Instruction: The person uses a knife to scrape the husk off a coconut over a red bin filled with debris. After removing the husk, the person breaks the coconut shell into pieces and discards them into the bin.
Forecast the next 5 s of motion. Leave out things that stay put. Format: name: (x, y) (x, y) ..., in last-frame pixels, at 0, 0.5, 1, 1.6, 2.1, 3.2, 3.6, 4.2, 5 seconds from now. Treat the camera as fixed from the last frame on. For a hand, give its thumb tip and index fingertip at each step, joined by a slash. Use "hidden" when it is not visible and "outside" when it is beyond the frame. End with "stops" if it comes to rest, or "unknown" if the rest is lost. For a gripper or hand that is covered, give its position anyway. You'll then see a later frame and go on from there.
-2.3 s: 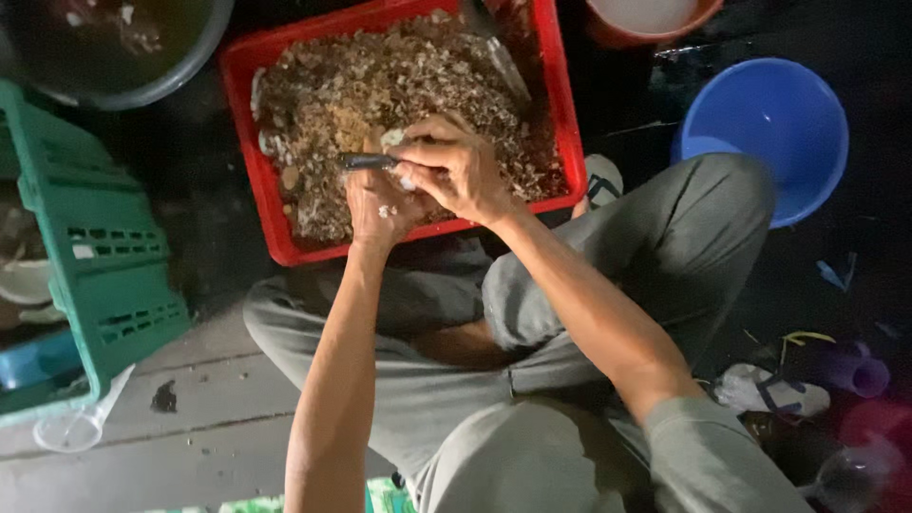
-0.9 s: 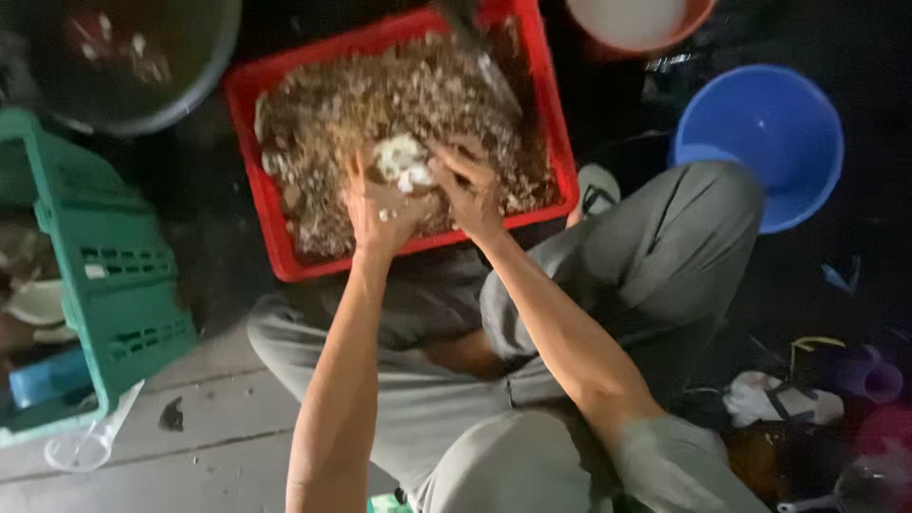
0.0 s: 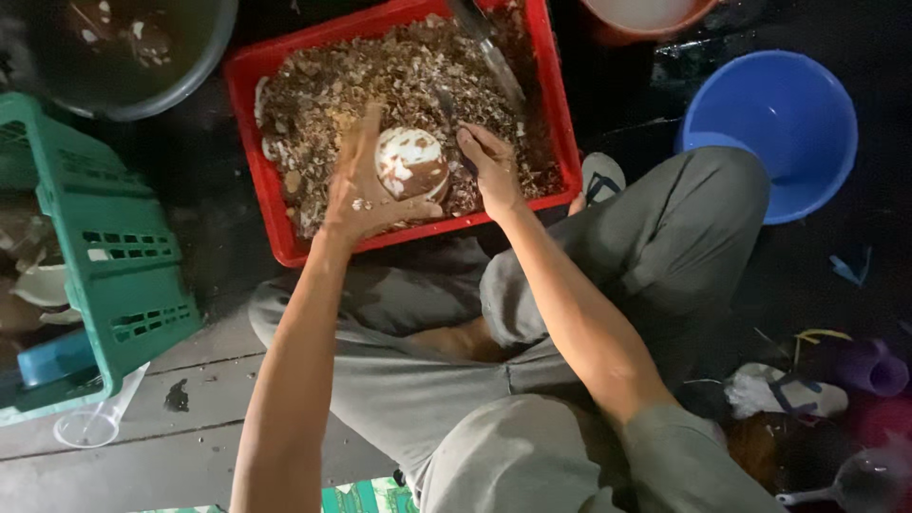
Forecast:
small dark peeling knife: (456, 130) (392, 131) (380, 147) (459, 132) (391, 139) (385, 162) (399, 124) (454, 131) (412, 129)
left hand: (437, 217)/(374, 107) (443, 179)/(390, 133) (444, 190)/(381, 143) (448, 195)/(367, 116) (442, 183)/(394, 139) (427, 179)/(387, 129) (446, 172)/(391, 125) (452, 181)/(373, 125) (447, 175)/(395, 133)
right hand: (464, 138)/(457, 126) (405, 142)/(408, 145) (412, 158)/(411, 152) (466, 137)/(461, 123) (410, 155)/(406, 153) (408, 162)/(403, 152) (410, 141)/(403, 129) (471, 139)/(461, 136) (428, 147)/(422, 140)

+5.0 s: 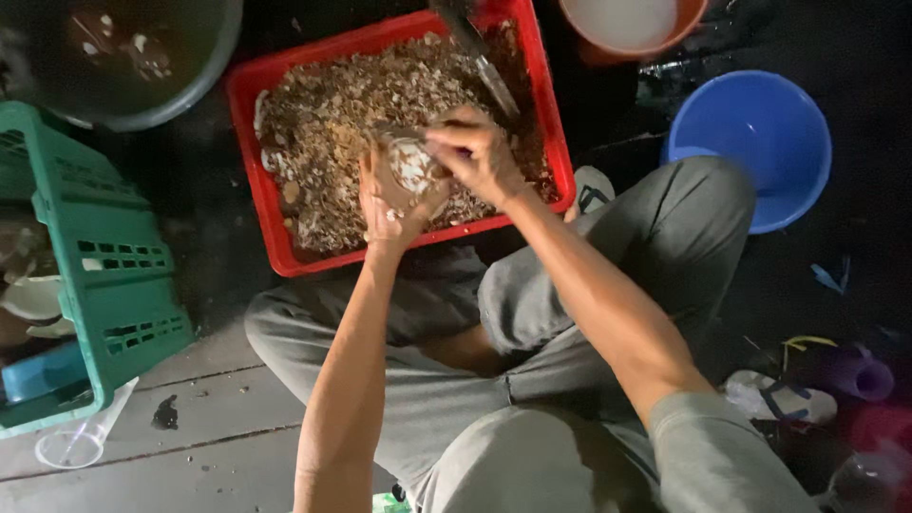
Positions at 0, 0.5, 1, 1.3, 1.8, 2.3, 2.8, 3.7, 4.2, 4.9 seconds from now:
small dark peeling knife: (413, 135) (424, 137) (442, 132) (437, 137) (459, 152) (388, 138) (422, 156) (437, 148) (445, 143) (450, 134)
left hand: (446, 181)/(394, 139) (449, 184)/(376, 132) (449, 198)/(381, 140) (448, 200)/(415, 151) (456, 202)/(385, 138) (448, 201)/(401, 139) (454, 180)/(396, 140) (463, 207)/(390, 118) (444, 184)/(394, 142) (446, 204)/(368, 134)
right hand: (428, 153)/(423, 146) (433, 154)/(424, 145) (431, 148)/(418, 142) (425, 157)/(418, 146) (457, 153)/(448, 143) (386, 148)/(382, 149) (445, 166)/(440, 153) (449, 145)/(442, 136) (433, 147)/(429, 134) (457, 146)/(448, 137)

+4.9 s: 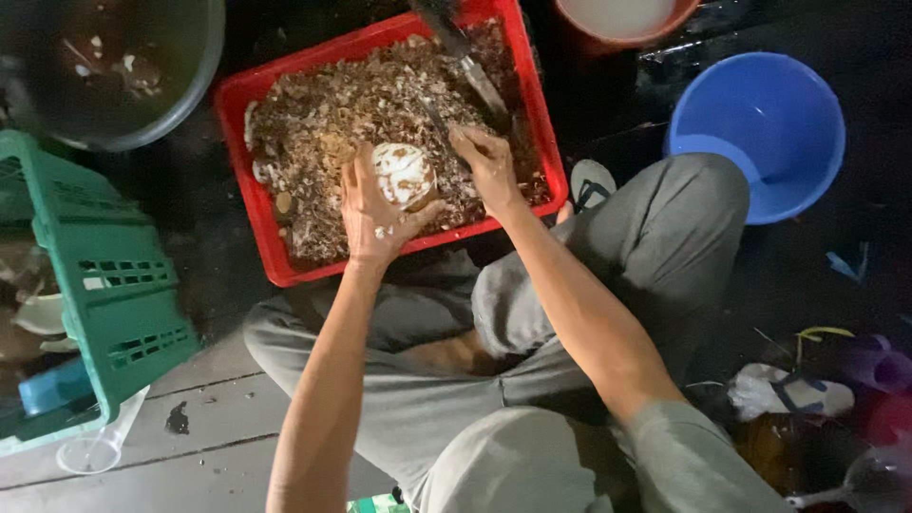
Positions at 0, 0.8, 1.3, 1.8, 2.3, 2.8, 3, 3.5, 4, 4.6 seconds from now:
partly peeled coconut: (402, 177) (417, 166) (415, 169) (412, 160) (410, 176) (406, 169) (412, 165) (416, 155) (407, 162) (410, 170)
small dark peeling knife: (446, 135) (439, 124) (412, 136) (443, 136) (377, 155) (380, 141) (407, 133) (429, 126) (465, 117) (410, 136)
left hand: (442, 206)/(361, 140) (458, 190)/(384, 140) (453, 189)/(391, 159) (446, 181)/(374, 134) (447, 190)/(391, 145) (442, 179)/(392, 135) (445, 182)/(390, 139) (450, 178)/(389, 131) (443, 204)/(366, 123) (451, 199)/(382, 144)
right hand: (453, 147)/(444, 138) (446, 143)/(443, 132) (427, 159)/(418, 153) (440, 160)/(435, 146) (399, 160)/(395, 154) (406, 154)/(403, 149) (416, 140)/(412, 132) (422, 128)/(420, 118) (460, 127)/(457, 128) (419, 153)/(412, 148)

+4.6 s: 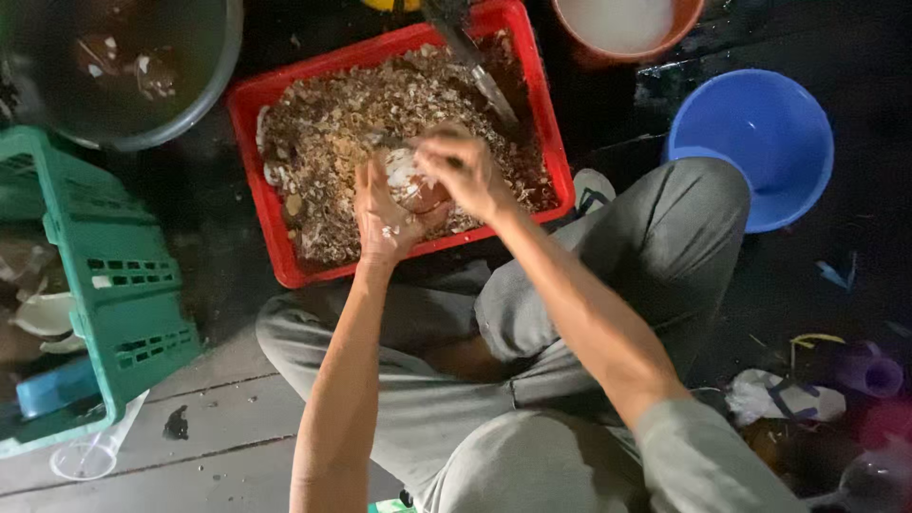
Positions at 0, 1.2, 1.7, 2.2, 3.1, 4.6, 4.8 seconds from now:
small dark peeling knife: (412, 145) (391, 152) (427, 142) (387, 167) (387, 173) (388, 156) (421, 137)
left hand: (450, 207)/(382, 153) (429, 199)/(379, 162) (436, 198)/(361, 163) (414, 206)/(366, 166) (428, 191)/(374, 138) (376, 163)/(360, 159) (419, 193)/(366, 150)
right hand: (420, 162)/(413, 157) (408, 169)/(405, 163) (423, 156)/(416, 143) (406, 178)/(398, 163) (414, 169)/(409, 168) (417, 155)/(416, 159) (416, 158)/(413, 156)

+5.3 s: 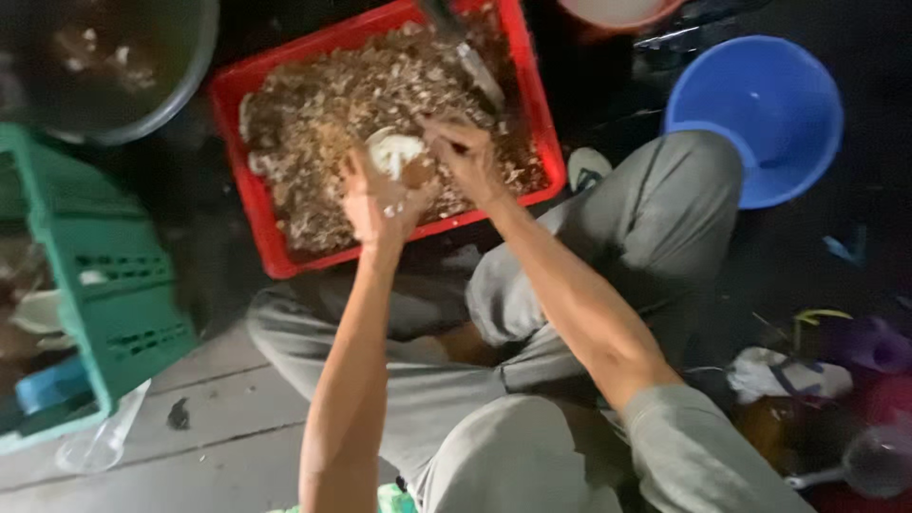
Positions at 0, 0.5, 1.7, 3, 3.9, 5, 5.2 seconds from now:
small dark peeling knife: (436, 134) (426, 135) (398, 130) (431, 133) (425, 141) (376, 149) (413, 118)
left hand: (430, 189)/(345, 141) (431, 188)/(352, 144) (420, 181)/(356, 129) (424, 196)/(352, 117) (423, 192)/(362, 129) (415, 183)/(385, 155) (424, 195)/(372, 141)
right hand: (418, 139)/(410, 125) (413, 139)/(408, 124) (399, 148)/(394, 136) (439, 141)/(431, 127) (415, 147)/(407, 153) (406, 153)/(398, 137) (426, 129)/(419, 117)

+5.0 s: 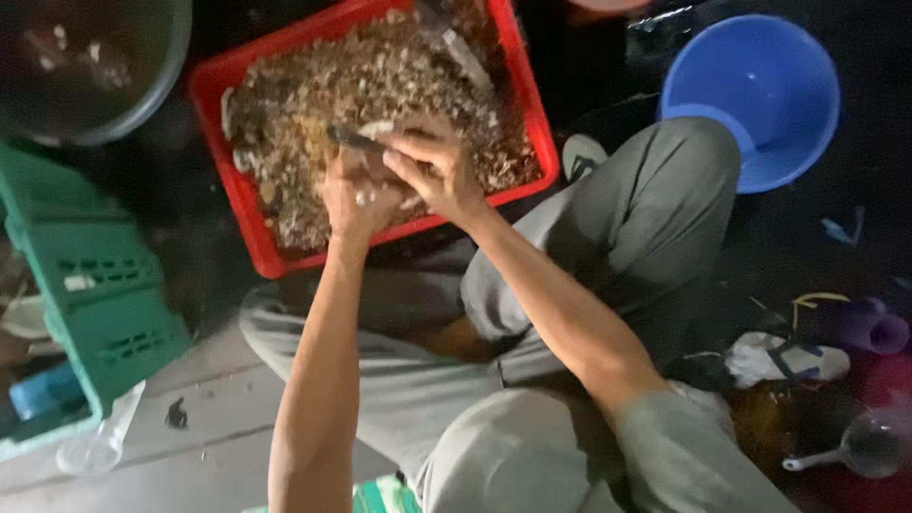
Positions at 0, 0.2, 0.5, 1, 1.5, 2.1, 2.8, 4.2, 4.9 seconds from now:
small dark peeling knife: (370, 145) (409, 112) (436, 115) (383, 123) (406, 128) (388, 122) (438, 120) (395, 119) (428, 131)
left hand: (413, 178)/(383, 151) (422, 190)/(368, 137) (412, 175)/(359, 104) (381, 176)/(360, 129) (398, 168)/(365, 143) (408, 173)/(390, 155) (420, 188)/(372, 113) (396, 175)/(358, 137) (415, 178)/(360, 134)
right hand: (401, 148)/(392, 132) (421, 123)/(415, 111) (448, 122)/(443, 114) (379, 129)/(372, 120) (399, 147)/(394, 136) (414, 147)/(406, 125) (452, 127)/(443, 118) (401, 139)/(395, 124) (433, 131)/(425, 119)

